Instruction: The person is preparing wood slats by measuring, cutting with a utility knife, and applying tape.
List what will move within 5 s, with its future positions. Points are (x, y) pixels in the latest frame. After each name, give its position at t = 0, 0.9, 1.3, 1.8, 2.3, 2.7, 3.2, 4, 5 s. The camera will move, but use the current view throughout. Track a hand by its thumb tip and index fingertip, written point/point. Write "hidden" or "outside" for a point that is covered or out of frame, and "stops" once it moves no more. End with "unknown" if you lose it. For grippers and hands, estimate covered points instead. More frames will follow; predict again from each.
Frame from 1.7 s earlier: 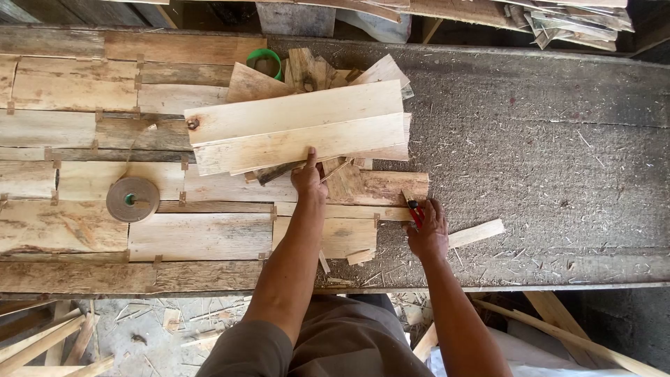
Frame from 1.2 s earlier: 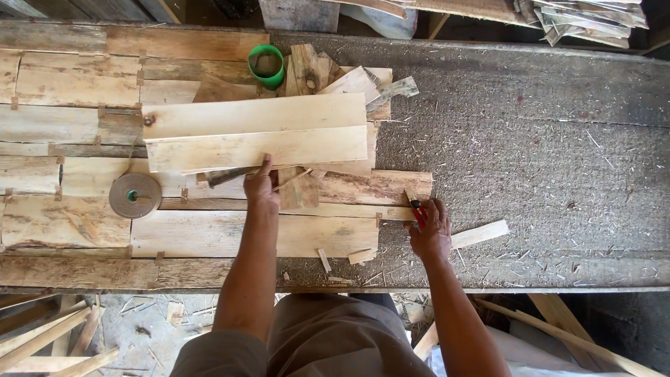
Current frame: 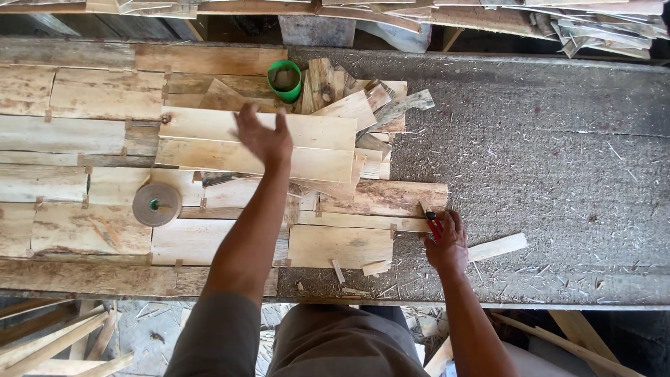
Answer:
green plastic cup: (285, 81) (273, 74) (349, 74) (478, 142) (499, 146) (484, 136) stops
red utility knife: (433, 224) (432, 226) (436, 224) (466, 228) (493, 254) (556, 185) (549, 166) (516, 208) (516, 208)
short narrow wood slat: (495, 247) (495, 247) (495, 247) (507, 248) (497, 252) (551, 192) (567, 131) stops
left hand: (282, 110)/(254, 102) (291, 87)/(241, 56) (364, 87)/(323, 43) (491, 158)/(478, 111) (517, 159)/(506, 120) (496, 191)/(478, 169) (410, 271)/(377, 259) (373, 273)/(372, 273) (278, 292)/(262, 278)
right hand: (421, 240)/(447, 211) (421, 242)/(450, 213) (428, 240)/(454, 212) (487, 238)/(487, 231) (507, 256)/(503, 243) (567, 191)/(569, 191) (554, 171)/(562, 165) (444, 259)/(450, 238) (319, 293)/(288, 283)

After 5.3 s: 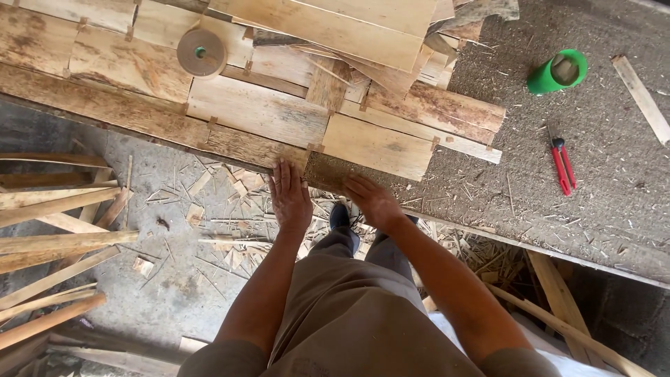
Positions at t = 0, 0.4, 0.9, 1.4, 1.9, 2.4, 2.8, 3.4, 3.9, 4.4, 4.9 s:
left hand: (305, 180)/(291, 160) (353, 197)/(328, 169) (419, 231)/(415, 195) (419, 223)/(408, 188) (420, 240)/(423, 208) (355, 196)/(341, 175) (404, 216)/(393, 189) (499, 224)/(492, 187) (540, 245)/(528, 209) (529, 220)/(519, 185) (493, 188)/(476, 162)
right hand: (371, 199)/(341, 186) (436, 205)/(429, 202) (473, 192)/(475, 173) (456, 161)/(453, 153) (448, 191)/(446, 186) (382, 205)/(369, 190) (469, 225)/(462, 217) (610, 238)/(628, 231) (599, 236)/(606, 221) (558, 240)/(579, 216) (615, 244)/(641, 240)

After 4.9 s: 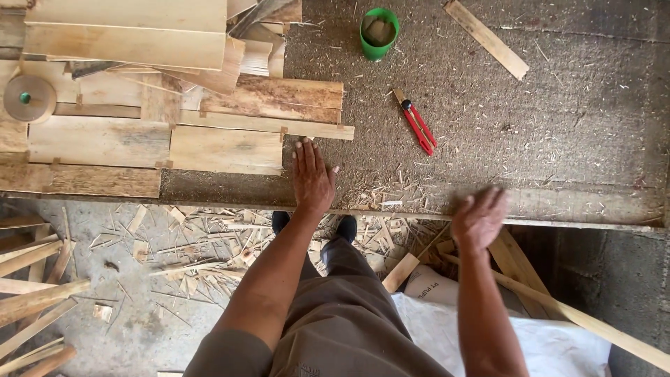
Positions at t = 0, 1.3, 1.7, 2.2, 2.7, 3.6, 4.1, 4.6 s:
left hand: (334, 163)/(312, 141) (311, 221)/(303, 200) (309, 220)/(303, 198) stops
right hand: (469, 193)/(497, 183) (338, 219)/(322, 208) (392, 202)/(380, 194) (356, 212)/(351, 188) (386, 216)/(394, 209) (404, 222)/(399, 217) (382, 215)/(371, 202) (430, 204)/(437, 204)

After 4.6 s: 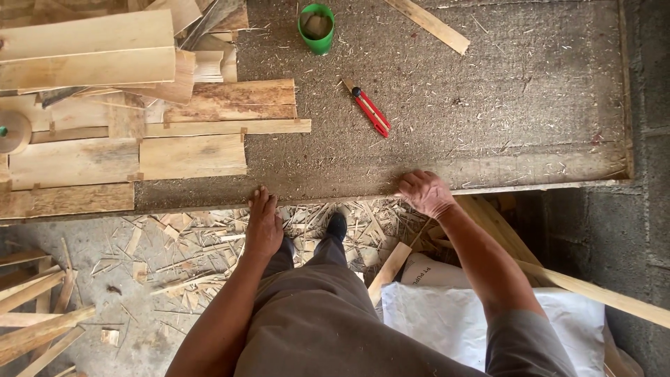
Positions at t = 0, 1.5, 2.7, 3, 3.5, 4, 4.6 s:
left hand: (277, 214)/(272, 194) (277, 222)/(270, 198) (134, 184)/(117, 168) (130, 181)/(114, 169) (122, 174)/(101, 161) (117, 172)/(99, 159) outside
right hand: (397, 185)/(403, 184) (406, 197)/(394, 198) outside outside outside outside outside

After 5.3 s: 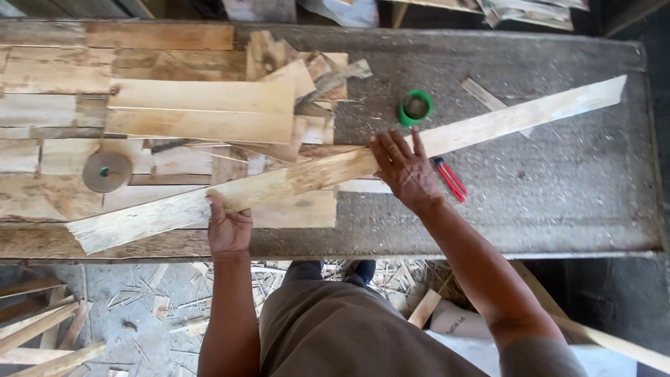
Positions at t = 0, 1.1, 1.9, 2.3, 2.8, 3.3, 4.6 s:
long pale wood slat: (356, 163) (428, 233) (429, 247) (432, 247) (434, 248) (439, 245) (454, 237)
left hand: (208, 200)/(217, 188) (234, 232)/(227, 232) (239, 245)/(227, 241) (248, 249)/(234, 246) (244, 249)/(241, 244) (273, 239)/(242, 244) (269, 241)/(238, 238)
right hand: (374, 173)/(373, 136) (441, 240)/(435, 212) (453, 256)/(450, 229) (455, 259)/(451, 229) (460, 255)/(454, 228) (460, 247)/(459, 225) (450, 243)/(457, 216)

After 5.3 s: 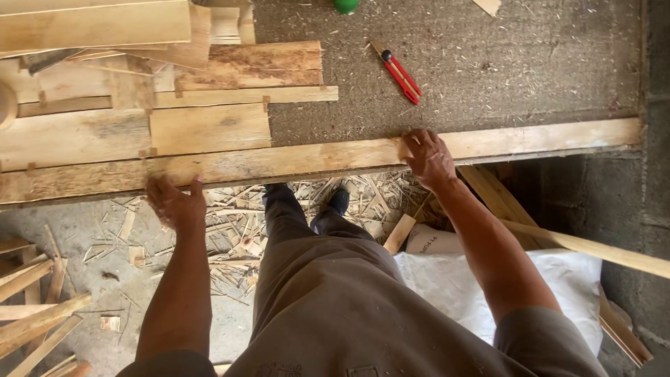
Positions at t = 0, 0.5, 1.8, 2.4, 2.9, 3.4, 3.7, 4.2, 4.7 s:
red utility knife: (400, 75) (400, 75) (393, 70) (299, 120) (139, 195) (142, 196) (140, 196) (146, 196) (160, 195)
long pale wood slat: (393, 151) (391, 154) (365, 156) (332, 161) (291, 169) (285, 171) (285, 171) (289, 170) (293, 166)
left hand: (199, 175)/(157, 174) (217, 175)/(182, 166) (255, 187)/(228, 166) (149, 174)/(138, 163) (143, 186)/(136, 180) (143, 188)/(137, 179) (144, 188)/(137, 178) (141, 181)/(136, 172) (136, 181)/(133, 168)
right hand: (402, 160)/(402, 134) (409, 144)/(404, 131) (395, 81)/(403, 72) (310, 121)/(305, 118) (183, 192)/(149, 188) (184, 191)/(151, 186) (187, 192)/(152, 187) (195, 191)/(158, 188) (209, 189)/(170, 186)

